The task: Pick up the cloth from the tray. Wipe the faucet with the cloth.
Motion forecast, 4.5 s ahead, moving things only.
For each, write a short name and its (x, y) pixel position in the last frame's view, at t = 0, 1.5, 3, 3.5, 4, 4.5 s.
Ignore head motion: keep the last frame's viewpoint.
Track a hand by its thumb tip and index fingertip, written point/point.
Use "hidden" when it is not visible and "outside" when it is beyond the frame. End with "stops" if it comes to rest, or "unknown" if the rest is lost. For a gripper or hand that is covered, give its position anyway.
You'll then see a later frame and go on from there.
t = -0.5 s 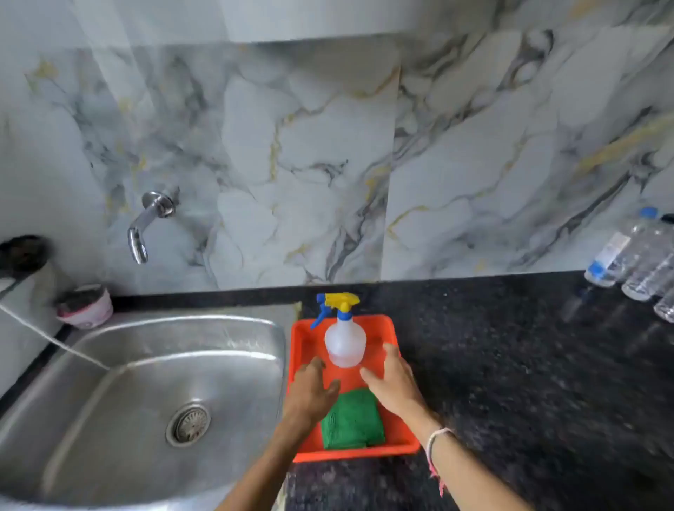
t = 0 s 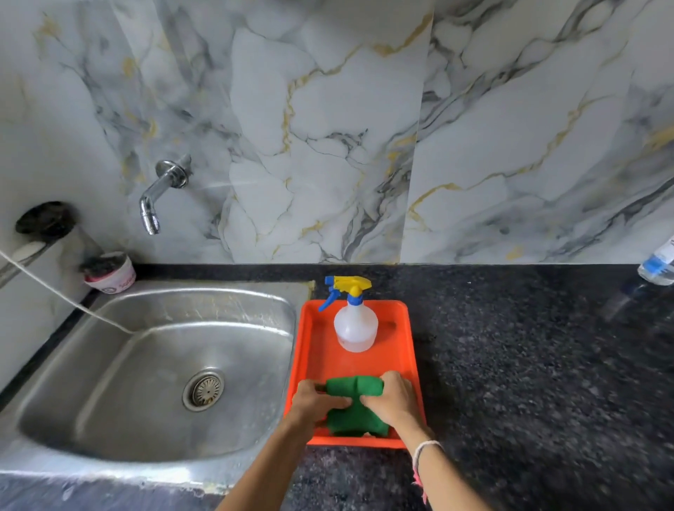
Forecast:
green cloth: (355, 406) (141, 177) (121, 180) (102, 178) (135, 186) (160, 246)
left hand: (348, 409)/(334, 397) (119, 118)/(101, 85) stops
right hand: (361, 397)/(376, 391) (174, 199)/(154, 177) (129, 194)/(151, 191) (101, 173)/(133, 180) (145, 212)/(150, 195) (169, 250)/(178, 237)

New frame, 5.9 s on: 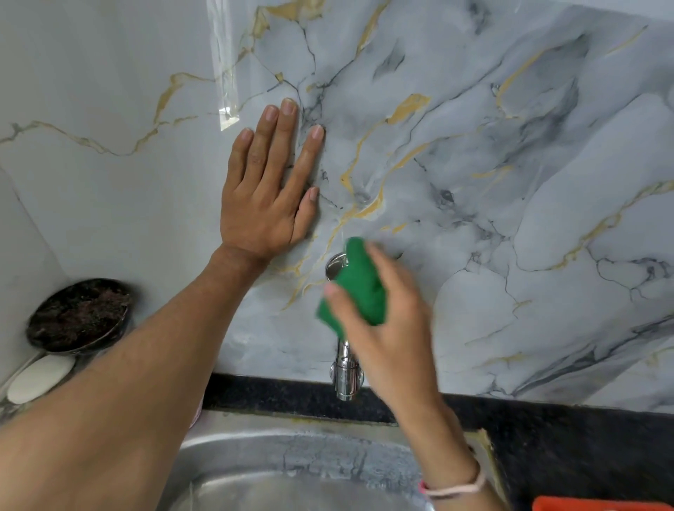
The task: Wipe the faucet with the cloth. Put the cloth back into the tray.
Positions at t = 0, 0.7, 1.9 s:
green cloth: (356, 290) (344, 386) outside
left hand: (304, 181)/(307, 119) (305, 180)/(309, 119) outside
right hand: (325, 291)/(351, 248) (323, 413)/(320, 363) outside

